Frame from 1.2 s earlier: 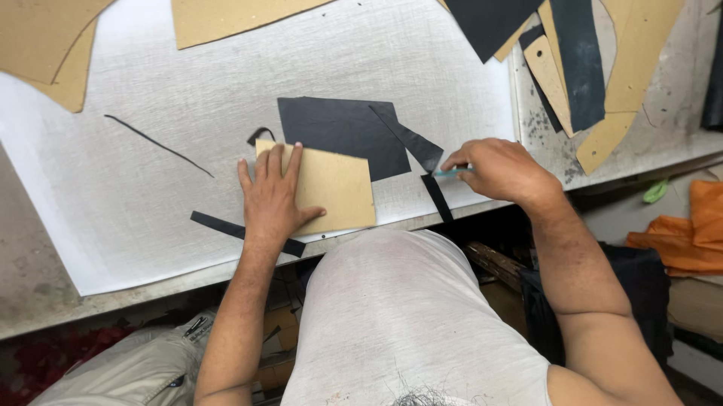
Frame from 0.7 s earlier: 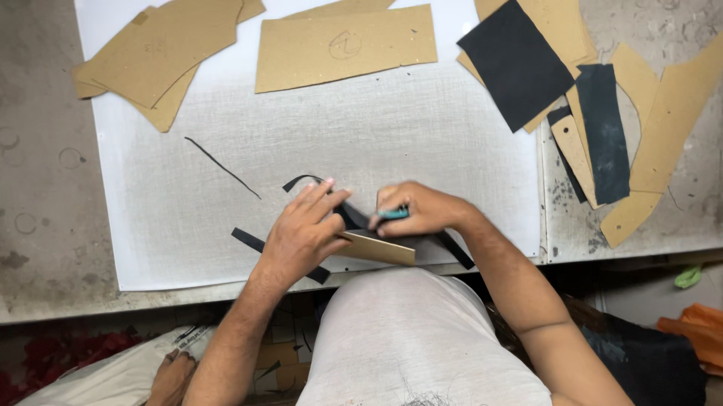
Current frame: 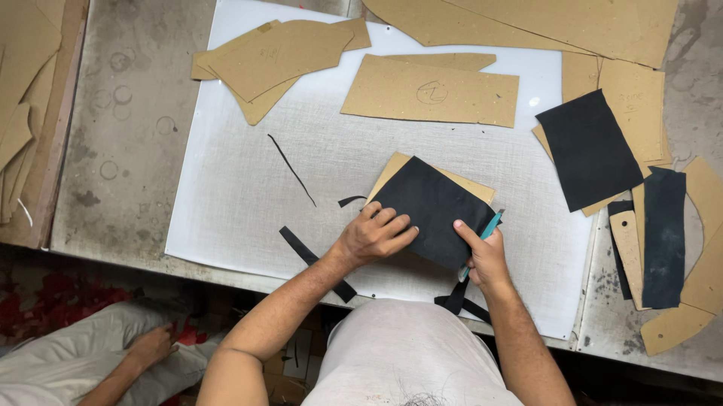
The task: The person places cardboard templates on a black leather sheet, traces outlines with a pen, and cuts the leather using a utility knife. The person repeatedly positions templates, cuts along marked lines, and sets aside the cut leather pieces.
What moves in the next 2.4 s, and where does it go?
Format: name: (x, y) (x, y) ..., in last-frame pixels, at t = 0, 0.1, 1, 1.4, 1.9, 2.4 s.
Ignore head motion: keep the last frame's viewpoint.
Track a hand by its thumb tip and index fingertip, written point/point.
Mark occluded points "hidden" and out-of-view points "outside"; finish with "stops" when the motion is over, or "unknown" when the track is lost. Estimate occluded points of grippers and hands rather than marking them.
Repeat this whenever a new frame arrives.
tan trapezoid cardboard template: (427, 189) (434, 188) (334, 154) (274, 77) stops
black trapezoid leather piece: (432, 211) (434, 209) (345, 144) (279, 68) stops
teal utility knife: (486, 233) (487, 233) (616, 172) (633, 185) (645, 148) hidden
black rectangular leather piece with cardboard backing: (587, 150) (587, 150) (568, 156) (565, 155) (602, 111) (566, 115)
small curved black leather scrap: (351, 200) (351, 200) (351, 200) (351, 200) (411, 247) (430, 278)
left hand: (410, 234)/(410, 224) (403, 237)/(398, 209) (296, 142)/(303, 131) (214, 77)/(177, 78) (402, 280)/(397, 233) (333, 257)/(288, 241)
right hand: (462, 225)/(458, 220) (458, 222)/(460, 216) (568, 188)/(631, 158) (606, 174)/(608, 167) (624, 151)/(650, 145) (483, 230)/(503, 195)

